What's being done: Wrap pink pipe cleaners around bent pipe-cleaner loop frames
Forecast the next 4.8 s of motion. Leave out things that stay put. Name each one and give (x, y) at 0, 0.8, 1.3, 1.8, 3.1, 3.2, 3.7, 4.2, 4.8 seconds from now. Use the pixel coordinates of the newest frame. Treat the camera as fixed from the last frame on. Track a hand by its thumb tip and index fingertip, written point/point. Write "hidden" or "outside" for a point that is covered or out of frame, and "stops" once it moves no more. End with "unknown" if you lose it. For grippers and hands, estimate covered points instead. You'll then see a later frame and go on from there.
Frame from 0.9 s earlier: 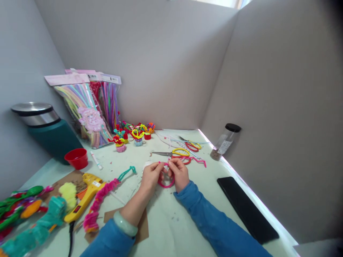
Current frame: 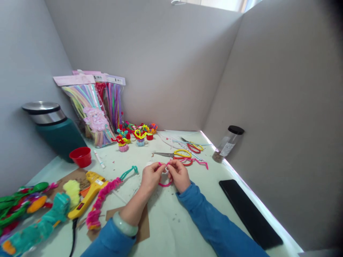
pink pipe-cleaner loop: (165, 175) (167, 175) (168, 175) (170, 174) (168, 181) (168, 182) (167, 184) (167, 182) (166, 171)
left hand: (166, 165)/(165, 171) (165, 165)/(163, 160) (164, 166)/(164, 169) (168, 167)/(167, 169) (168, 168)/(166, 172) (168, 169)/(166, 173) (165, 172)/(163, 174) (166, 171)/(165, 175) (161, 164)/(159, 167)
right hand: (168, 165)/(169, 165) (171, 162)/(172, 165) (171, 163)/(171, 165) (173, 161)/(174, 163) (168, 166)/(167, 166) (167, 168)/(166, 167) (167, 171)/(167, 170) (167, 169)/(168, 171) (171, 165)/(171, 171)

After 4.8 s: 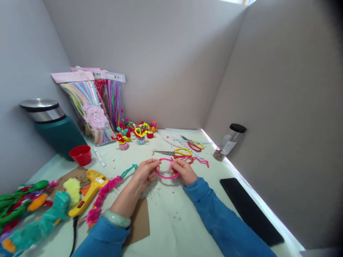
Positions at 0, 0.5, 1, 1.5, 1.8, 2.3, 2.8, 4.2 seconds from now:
pink pipe-cleaner loop: (167, 169) (168, 170) (173, 175) (173, 174) (173, 173) (166, 169) (164, 168) (162, 170)
left hand: (162, 162)/(159, 165) (161, 162)/(156, 168) (167, 165)/(161, 172) (165, 165)/(161, 172) (166, 164)/(162, 172) (162, 161)/(158, 166) (159, 159)/(156, 165) (156, 163)/(147, 166)
right hand: (171, 163)/(172, 169) (177, 161)/(181, 169) (220, 186)/(226, 177) (236, 203)/(247, 195) (237, 204)/(245, 195) (167, 162)/(168, 160) (169, 161)/(168, 165) (168, 166)/(175, 171)

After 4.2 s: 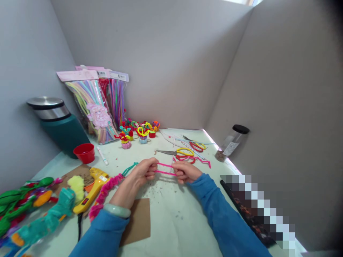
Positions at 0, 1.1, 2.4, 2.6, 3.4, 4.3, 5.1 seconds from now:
pink pipe-cleaner loop: (165, 169) (169, 176) (168, 180) (167, 181) (166, 185) (168, 180) (168, 177)
left hand: (159, 162)/(150, 166) (167, 165)/(166, 171) (168, 168)/(166, 170) (166, 167)/(166, 175) (164, 172)/(164, 174) (167, 165)/(166, 168) (165, 165)/(164, 162)
right hand: (171, 166)/(178, 170) (171, 162)/(170, 161) (170, 165)/(167, 166) (170, 165)/(167, 168) (168, 169)/(168, 171) (171, 165)/(169, 168) (170, 164)/(170, 168)

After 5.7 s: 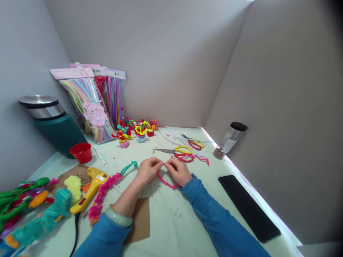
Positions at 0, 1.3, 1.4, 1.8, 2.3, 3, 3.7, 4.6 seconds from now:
pink pipe-cleaner loop: (168, 176) (163, 169) (163, 169) (161, 166) (160, 180) (164, 180) (164, 177) (166, 173)
left hand: (164, 162)/(162, 166) (158, 161)/(152, 168) (157, 162)/(151, 168) (155, 160)/(150, 166) (166, 167)/(164, 164) (161, 167)/(163, 168) (159, 163)/(162, 158) (163, 161)/(163, 166)
right hand: (166, 164)/(166, 168) (172, 159)/(176, 167) (174, 155)/(176, 166) (173, 158)/(173, 164) (166, 163)/(166, 169) (165, 165)/(167, 168) (165, 164)/(166, 168) (166, 162)/(167, 166)

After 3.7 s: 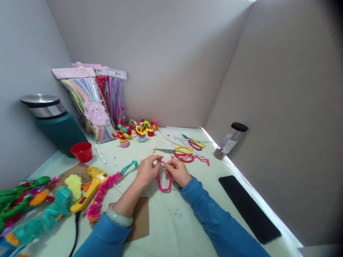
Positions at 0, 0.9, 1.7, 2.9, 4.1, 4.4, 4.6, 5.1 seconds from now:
pink pipe-cleaner loop: (165, 176) (166, 173) (170, 164) (168, 180) (163, 180) (163, 181) (163, 176) (166, 177)
left hand: (159, 163)/(163, 158) (163, 161)/(163, 166) (165, 161)/(165, 169) (161, 165)/(163, 166) (164, 164)/(163, 170) (165, 166)/(165, 172) (164, 162)/(164, 167) (164, 161)/(161, 168)
right hand: (165, 164)/(166, 168) (167, 161)/(167, 166) (178, 154)/(178, 156) (167, 164)/(165, 167) (168, 165)/(166, 166) (169, 164)/(167, 166) (167, 162)/(167, 162) (167, 162)/(168, 166)

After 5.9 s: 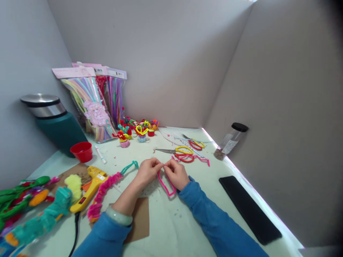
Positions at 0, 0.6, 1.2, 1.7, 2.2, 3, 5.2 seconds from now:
pink pipe-cleaner loop: (167, 182) (163, 161) (164, 161) (163, 164) (164, 162) (168, 179) (170, 166)
left hand: (166, 164)/(161, 168) (154, 156)/(153, 157) (155, 157)/(154, 163) (155, 161)/(152, 165) (156, 155)/(155, 161) (164, 163)/(164, 162) (171, 173)/(168, 175)
right hand: (165, 166)/(165, 170) (171, 159)/(173, 160) (173, 157)/(174, 159) (173, 157)/(175, 161) (175, 158)/(178, 161) (164, 164)/(166, 167) (176, 154)/(178, 158)

